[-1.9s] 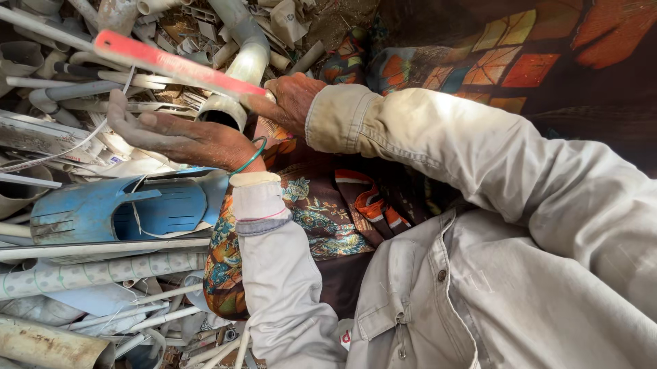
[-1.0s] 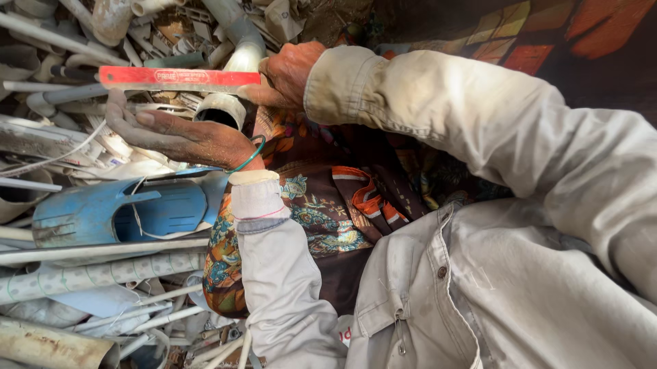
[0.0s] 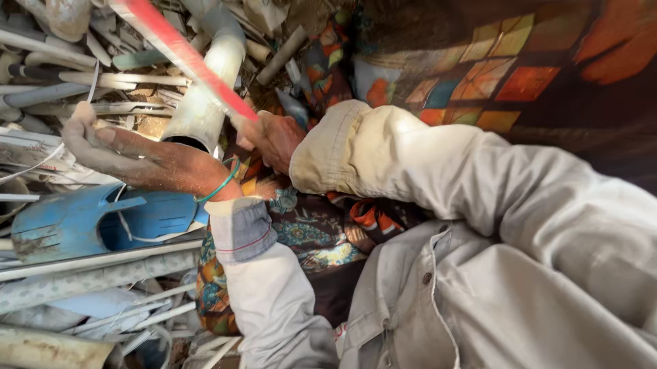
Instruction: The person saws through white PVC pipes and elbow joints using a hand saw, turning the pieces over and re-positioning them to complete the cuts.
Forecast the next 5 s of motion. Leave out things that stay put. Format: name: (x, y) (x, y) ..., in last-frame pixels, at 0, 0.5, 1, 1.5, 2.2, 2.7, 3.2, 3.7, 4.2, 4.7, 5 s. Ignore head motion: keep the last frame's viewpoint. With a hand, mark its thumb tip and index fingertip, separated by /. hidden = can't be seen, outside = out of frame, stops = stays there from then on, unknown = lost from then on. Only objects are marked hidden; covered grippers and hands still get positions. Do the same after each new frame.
red hand saw blade with handle: (190, 62) (186, 83) (187, 80) (242, 67) (146, 84) (239, 72) (211, 94) (244, 70) (234, 47) (224, 48) (217, 51)
white PVC pipe with elbow joints: (220, 64) (227, 59) (217, 59) (208, 74) (216, 69) (213, 81) (218, 74) (211, 90) (195, 76) (192, 73) (191, 72)
left hand: (112, 137)/(87, 129) (112, 133)/(84, 127) (112, 137)/(80, 126) (108, 132)/(78, 129) (98, 135)/(80, 121) (119, 126)/(82, 121) (124, 135)/(82, 123) (118, 135)/(84, 128) (115, 137)/(92, 127) (102, 133)/(98, 123) (97, 139)/(90, 125)
right hand: (249, 126)/(261, 138) (250, 136)/(269, 131) (242, 132)/(253, 138) (253, 110)/(265, 134) (229, 138)/(247, 124) (256, 129)/(271, 146) (251, 160)/(261, 174) (251, 109)/(264, 115) (260, 74)/(290, 67) (253, 62)/(279, 42) (245, 59)/(275, 43)

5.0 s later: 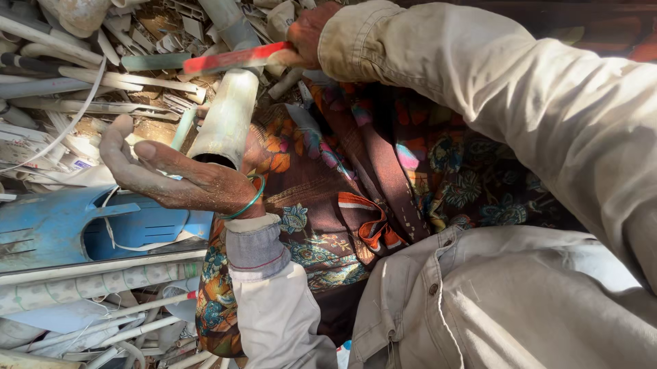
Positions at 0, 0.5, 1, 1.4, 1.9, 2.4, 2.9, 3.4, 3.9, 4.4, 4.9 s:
red hand saw blade with handle: (242, 57) (234, 65) (188, 102) (191, 127) (166, 142) (243, 68) (267, 63) (246, 67) (185, 88) (232, 72) (269, 69)
white PVC pipe with elbow joints: (236, 84) (241, 86) (244, 70) (253, 91) (243, 95) (233, 99) (252, 63) (256, 82) (258, 69) (239, 95) (242, 89)
left hand: (135, 146)/(122, 128) (124, 158)/(102, 135) (119, 153)/(98, 135) (132, 155)/(105, 134) (133, 160)/(107, 135) (127, 153)/(100, 126) (127, 138)/(100, 114) (130, 138)/(98, 122) (133, 136)/(99, 127) (135, 139)/(104, 133) (141, 135)/(109, 126)
right hand: (271, 69)/(301, 56) (265, 75)/(294, 65) (272, 132)/(298, 120) (256, 145)/(295, 132) (262, 155)/(269, 133) (274, 119)/(290, 118) (277, 107)/(283, 127) (274, 116)/(281, 125) (262, 129)/(276, 130) (280, 109)/(302, 110) (288, 112)/(314, 120)

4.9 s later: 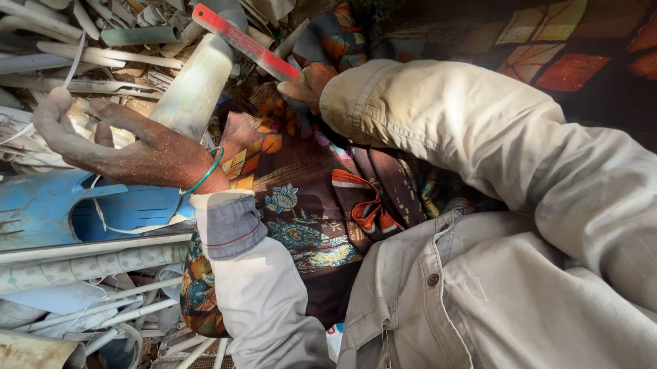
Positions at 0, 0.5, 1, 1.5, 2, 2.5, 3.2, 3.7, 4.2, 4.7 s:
red hand saw blade with handle: (251, 47) (237, 49) (226, 63) (176, 71) (253, 52) (232, 56) (254, 71) (247, 105) (262, 84) (222, 110)
white PVC pipe with elbow joints: (210, 62) (205, 67) (204, 77) (221, 59) (220, 60) (204, 71) (210, 94) (220, 118) (222, 118) (218, 102)
left hand: (95, 106)/(61, 96) (90, 99)/(50, 97) (93, 111)/(46, 110) (91, 112)/(55, 104) (89, 118)/(60, 107) (88, 102)/(84, 83) (168, 119)/(139, 121) (154, 164)/(143, 163) (159, 168)/(144, 169) (178, 178)/(151, 166)
right hand: (271, 93)/(299, 103) (281, 100)/(304, 111) (280, 118)/(297, 117) (227, 143)/(236, 138) (252, 113)/(265, 120) (250, 125)/(273, 105) (274, 149)/(288, 129) (282, 139)/(294, 128) (289, 107)/(307, 118) (271, 136)/(290, 131)

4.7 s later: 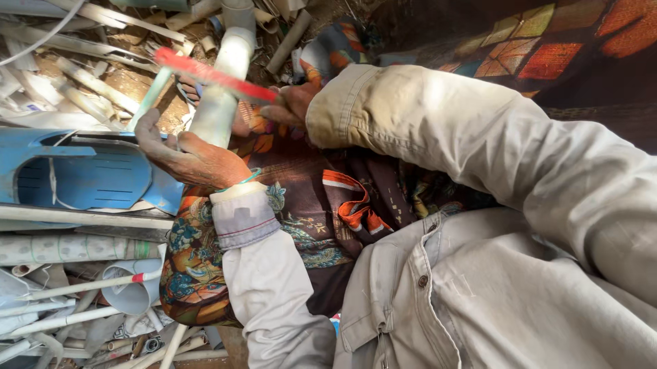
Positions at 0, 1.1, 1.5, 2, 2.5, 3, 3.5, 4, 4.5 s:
red hand saw blade with handle: (224, 80) (199, 65) (197, 72) (243, 66) (248, 56) (234, 58) (210, 55) (205, 51) (197, 53)
white PVC pipe with elbow joints: (232, 62) (228, 56) (230, 56) (223, 82) (231, 81) (232, 77) (224, 69) (227, 74) (229, 75)
left hand: (179, 133)/(151, 116) (147, 120)/(141, 103) (154, 117)/(127, 87) (153, 118)/(183, 74) (249, 118)/(199, 97) (258, 86)/(216, 73) (229, 83)/(208, 73) (244, 87)/(208, 82) (244, 85)/(207, 80)
right hand: (271, 113)/(288, 114) (256, 128)/(272, 136) (257, 123)/(265, 137) (259, 94)/(269, 121) (260, 75)/(272, 109) (278, 89)/(297, 118) (261, 99)/(271, 115) (258, 98)/(268, 111) (256, 98)/(290, 110)

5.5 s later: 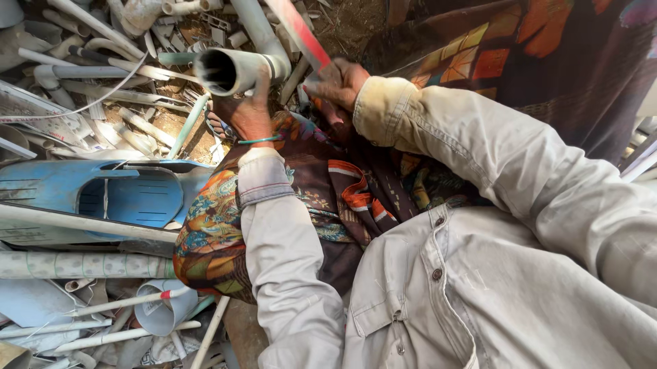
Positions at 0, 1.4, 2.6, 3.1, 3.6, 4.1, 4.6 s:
red hand saw blade with handle: (305, 39) (354, 48) (345, 7) (302, 27) (268, 30) (282, 41) (265, 54)
white PVC pipe with elbow joints: (262, 64) (242, 90) (257, 116) (267, 109) (269, 103) (301, 75) (315, 76)
left hand: (265, 68)/(228, 66) (99, 117)/(103, 89) (202, 134)/(156, 86) (220, 88)/(215, 69) (158, 65)/(146, 47) (151, 50)/(122, 37) (175, 50)/(166, 25)
right hand: (311, 87)/(320, 81) (335, 44)/(317, 60) (347, 78)/(355, 63) (315, 99)/(318, 78) (296, 94)/(298, 103) (310, 105)/(318, 120) (298, 123)/(296, 138)

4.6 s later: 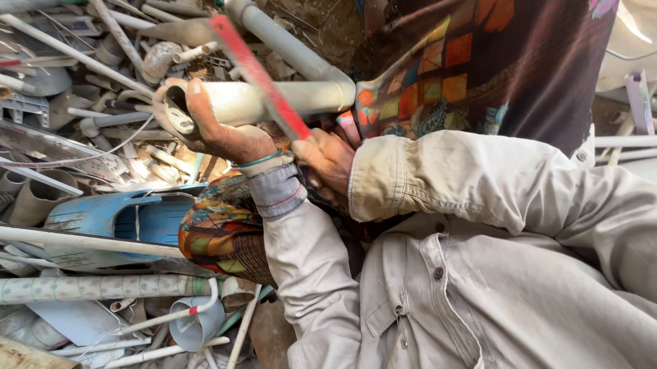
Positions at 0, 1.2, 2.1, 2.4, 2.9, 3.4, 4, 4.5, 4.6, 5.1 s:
red hand saw blade with handle: (267, 86) (320, 74) (309, 78) (298, 64) (372, 5) outside outside (206, 91) (202, 94) (266, 54)
white PVC pipe with elbow joints: (313, 97) (304, 97) (294, 94) (289, 92) (329, 131) (336, 128) (308, 60) (229, 170) (227, 168) (250, 129)
left hand: (192, 93)/(184, 76) (183, 86)/(170, 78) (141, 104)/(125, 90) (178, 117)/(138, 106) (97, 257)/(67, 208) (95, 267)/(74, 224) (117, 160)/(121, 136) outside/(47, 180) (12, 270)/(75, 189) (159, 166)/(153, 151)
right hand: (303, 141)/(305, 155) (327, 116)/(336, 137) (327, 132)/(333, 119) (317, 112)/(325, 117) (368, 12)/(357, 29) outside (300, 28)/outside (304, 153)/(266, 113) (295, 137)/(255, 106) (278, 111)/(274, 65)

